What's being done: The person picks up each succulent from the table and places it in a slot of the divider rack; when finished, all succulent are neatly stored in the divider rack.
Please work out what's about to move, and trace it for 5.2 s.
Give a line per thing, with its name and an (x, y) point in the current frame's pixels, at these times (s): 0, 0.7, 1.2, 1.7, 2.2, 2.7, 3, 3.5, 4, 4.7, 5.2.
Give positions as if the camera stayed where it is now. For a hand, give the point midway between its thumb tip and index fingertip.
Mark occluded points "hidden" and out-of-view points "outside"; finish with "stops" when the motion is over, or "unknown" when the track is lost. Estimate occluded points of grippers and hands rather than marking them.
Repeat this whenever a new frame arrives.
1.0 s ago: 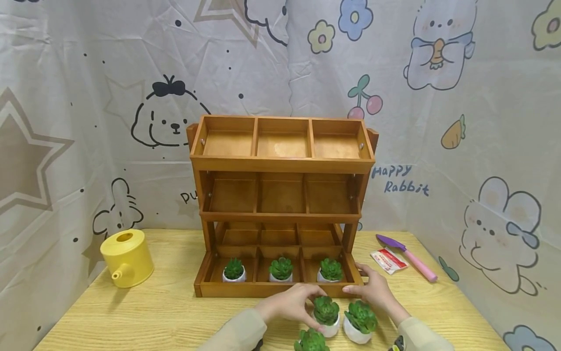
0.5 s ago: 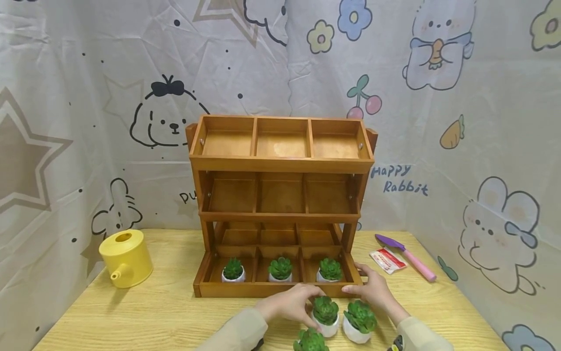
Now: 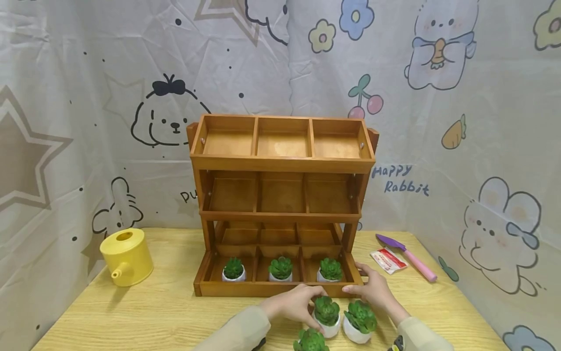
green succulent in white pot: (327, 316) (325, 316) (323, 314) (321, 309) (320, 300) (313, 287) (304, 282) (292, 264) (276, 243) (256, 223) (249, 209)
left hand: (325, 312) (324, 312) (324, 310) (322, 306) (322, 296) (316, 284) (308, 277) (295, 261) (279, 240) (258, 220) (251, 207)

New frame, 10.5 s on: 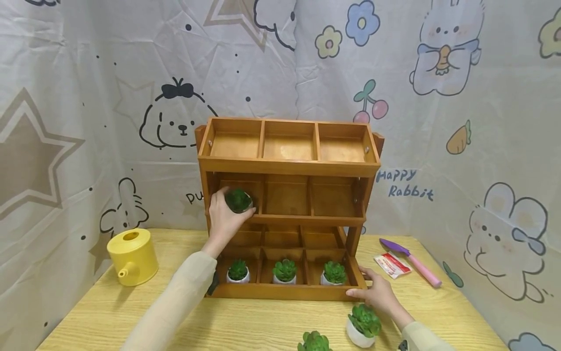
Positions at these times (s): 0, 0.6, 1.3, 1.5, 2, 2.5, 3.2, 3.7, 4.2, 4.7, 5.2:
green succulent in white pot: (314, 343) (314, 343) (314, 343) (314, 343) (314, 343) (314, 343) (313, 344) (313, 343) (312, 342) (311, 330) (310, 305)
left hand: (243, 197) (246, 193) (299, 254) (315, 291) (314, 329) (315, 342) (315, 346) (315, 346) (315, 344) (313, 330) (312, 303)

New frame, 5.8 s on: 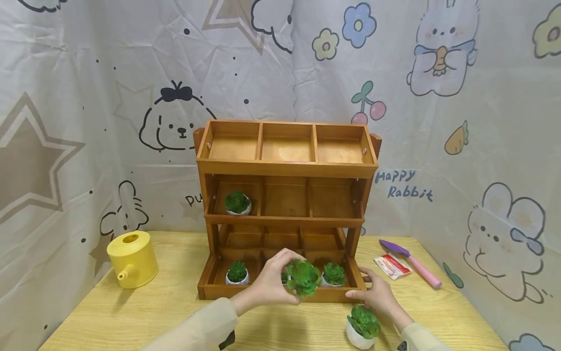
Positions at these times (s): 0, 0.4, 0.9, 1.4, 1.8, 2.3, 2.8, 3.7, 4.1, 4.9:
green succulent in white pot: (301, 278) (297, 272) (287, 249) (284, 227) (280, 212) (284, 203) (285, 203) (287, 201) stops
left hand: (304, 276) (300, 269) (291, 247) (288, 224) (283, 210) (285, 202) stops

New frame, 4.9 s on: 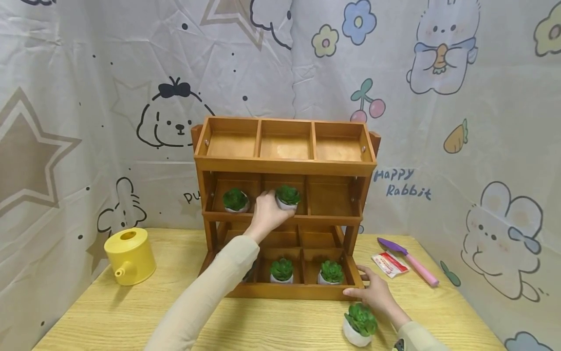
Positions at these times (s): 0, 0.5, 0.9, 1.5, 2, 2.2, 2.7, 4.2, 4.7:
left hand: (286, 204) (287, 203) (287, 203) (286, 204) (286, 202) (285, 198) (288, 195) (350, 317) (351, 322)

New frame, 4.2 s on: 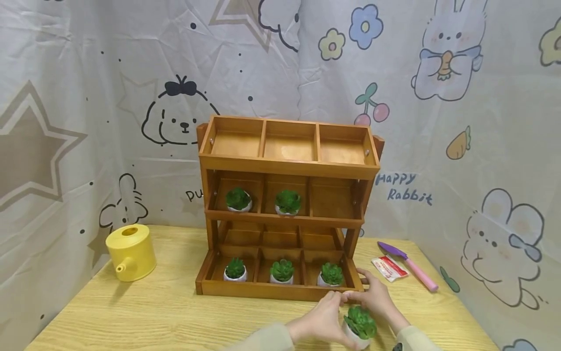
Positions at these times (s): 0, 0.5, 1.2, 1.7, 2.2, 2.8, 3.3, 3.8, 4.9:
green succulent in white pot: (359, 327) (359, 327) (359, 326) (360, 326) (360, 326) (360, 330) (356, 329) (353, 306) (340, 253)
left hand: (349, 319) (351, 324) (353, 325) (357, 324) (358, 323) (358, 328) (355, 323) (355, 302) (342, 249)

